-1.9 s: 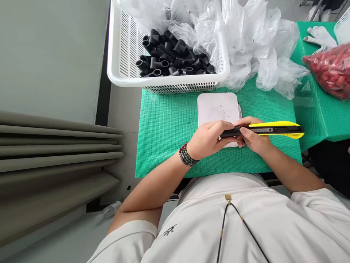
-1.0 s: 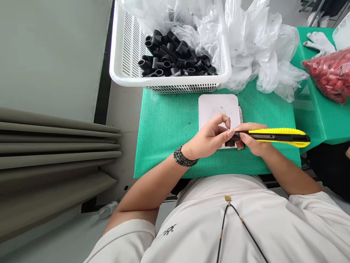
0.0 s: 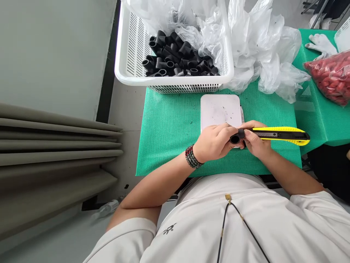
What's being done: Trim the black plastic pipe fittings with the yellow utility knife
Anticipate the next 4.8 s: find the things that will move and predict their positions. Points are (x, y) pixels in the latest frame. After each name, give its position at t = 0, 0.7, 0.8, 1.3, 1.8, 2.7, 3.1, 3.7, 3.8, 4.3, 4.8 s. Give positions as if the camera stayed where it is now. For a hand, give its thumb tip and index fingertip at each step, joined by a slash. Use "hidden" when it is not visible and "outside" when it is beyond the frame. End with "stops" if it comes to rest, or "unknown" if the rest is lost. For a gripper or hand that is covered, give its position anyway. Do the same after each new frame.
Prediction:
yellow and black utility knife: (277, 135) (279, 143) (279, 143) (282, 141) (282, 141) (279, 135) (280, 143) (282, 137) (283, 138) (284, 133) (284, 145)
left hand: (239, 142)/(238, 134) (241, 137)/(234, 132) (239, 132)/(233, 132) (243, 144)/(242, 122) (241, 145)/(236, 136) (242, 141)/(234, 135) (239, 126)/(235, 139) (241, 139)/(239, 129) (243, 136)/(236, 138) (244, 148)/(241, 128) (241, 131)/(236, 148)
right hand: (243, 131)/(237, 131) (243, 134)/(238, 130) (242, 134)/(238, 131) (247, 131)/(242, 129) (247, 134)/(241, 133) (246, 130)/(241, 130) (244, 134)/(239, 131) (248, 130)/(244, 130) (248, 133)/(243, 131) (251, 127)/(245, 129) (244, 137)/(241, 135)

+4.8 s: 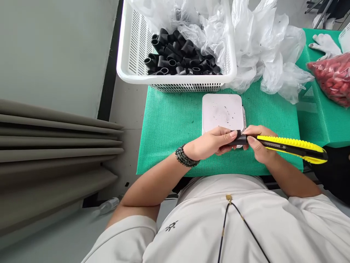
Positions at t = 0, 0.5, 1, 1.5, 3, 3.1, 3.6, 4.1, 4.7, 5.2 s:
yellow and black utility knife: (286, 147) (283, 134) (283, 137) (281, 133) (284, 139) (284, 139) (292, 131) (289, 129) (281, 124) (282, 123)
black plastic pipe fitting: (238, 139) (240, 132) (237, 139) (240, 136) (240, 142) (239, 142) (240, 132) (238, 141) (242, 148) (242, 147)
left hand: (243, 132)/(236, 149) (239, 138)/(240, 123) (241, 129)/(238, 144) (238, 138)/(236, 132) (245, 132)/(242, 151) (245, 132)/(241, 147) (240, 129)/(238, 135) (245, 141)/(248, 135) (245, 155)/(251, 133) (246, 155)/(251, 131)
right hand: (246, 138)/(243, 136) (249, 128)/(245, 129) (246, 133)/(242, 133) (248, 129)/(243, 131) (251, 135)/(245, 134) (255, 132)/(250, 131) (261, 124)/(265, 120) (257, 120)/(262, 119) (251, 121)/(254, 119) (251, 121)/(254, 120)

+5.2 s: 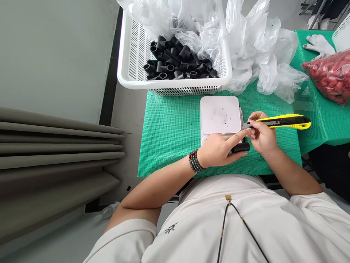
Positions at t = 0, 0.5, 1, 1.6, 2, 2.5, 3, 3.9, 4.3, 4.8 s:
yellow and black utility knife: (278, 122) (279, 123) (270, 135) (278, 140) (281, 140) (279, 141) (280, 140) (281, 139) (279, 138) (278, 134)
black plastic pipe fitting: (241, 147) (237, 141) (228, 131) (219, 137) (226, 136) (233, 140) (233, 142) (231, 141) stops
left hand: (244, 154)/(249, 131) (242, 148)/(244, 133) (222, 126)/(229, 127) (220, 119)/(221, 132) (224, 120)/(223, 130) (236, 128)/(235, 134) (243, 140)/(239, 144) (239, 141)/(238, 144) stops
right hand: (248, 121)/(251, 119) (244, 122)/(250, 119) (238, 126)/(244, 124) (244, 130)/(245, 127) (253, 132)/(252, 131) (251, 134)/(251, 132) (251, 135)/(251, 133) (249, 134)/(251, 136) (248, 133)/(250, 136) (247, 133)/(248, 137)

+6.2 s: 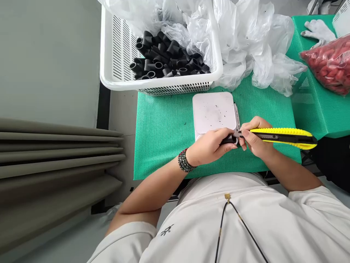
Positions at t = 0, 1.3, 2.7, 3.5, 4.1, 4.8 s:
yellow and black utility knife: (276, 137) (269, 129) (257, 134) (262, 132) (259, 135) (249, 139)
black plastic pipe fitting: (229, 140) (227, 135) (229, 137) (232, 133) (226, 137) (209, 139)
left hand: (238, 147)/(234, 139) (233, 139)/(228, 132) (234, 138)/(235, 134) (237, 136)/(236, 130) (237, 141)/(240, 130) (205, 124)/(219, 130)
right hand: (242, 131)/(246, 132) (236, 126)/(241, 132) (235, 142)/(235, 128) (261, 134)/(255, 122) (244, 137)/(246, 130) (220, 139)/(219, 127)

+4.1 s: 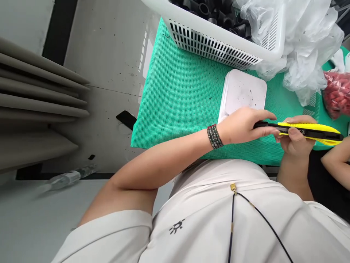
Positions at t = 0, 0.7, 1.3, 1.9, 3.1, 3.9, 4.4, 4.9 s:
yellow and black utility knife: (306, 131) (294, 132) (301, 126) (302, 129) (298, 124) stops
black plastic pipe fitting: (261, 125) (257, 122) (263, 118) (260, 113) (257, 118) (257, 113) (258, 111) (261, 113)
left hand: (280, 132)/(275, 123) (277, 104)/(259, 116) (273, 131)/(264, 114) (273, 123)/(270, 107) (262, 128)/(261, 110) (260, 120)/(263, 111) (262, 118)/(264, 106) (270, 124)/(266, 108)
right hand: (289, 129)/(289, 124) (263, 125)/(257, 114) (279, 116)/(265, 111) (275, 119)/(265, 115) (274, 115)/(263, 113) (283, 111)/(273, 111) (289, 110)/(276, 111) (280, 114)/(266, 111)

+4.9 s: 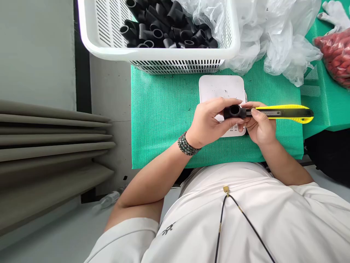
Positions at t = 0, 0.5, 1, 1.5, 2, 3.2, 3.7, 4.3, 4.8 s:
yellow and black utility knife: (279, 113) (281, 120) (282, 115) (283, 114) (279, 118) (257, 102) (256, 100) (271, 81) (256, 91)
black plastic pipe fitting: (235, 113) (234, 116) (239, 111) (238, 116) (234, 120) (218, 100) (216, 94) (204, 76) (216, 83)
left hand: (245, 122)/(240, 105) (240, 116)/(246, 105) (234, 117)/(246, 106) (240, 119)/(241, 107) (245, 127)/(247, 110) (227, 100)/(229, 90) (224, 95)/(220, 84) (211, 78)/(202, 65) (226, 91)/(218, 80)
right hand: (252, 109)/(243, 108) (248, 115)/(241, 113) (254, 109)/(246, 107) (253, 110)/(245, 110) (245, 117)/(243, 117) (262, 109)/(260, 99) (258, 105)/(257, 100) (286, 85)/(275, 85) (264, 98)/(258, 88)

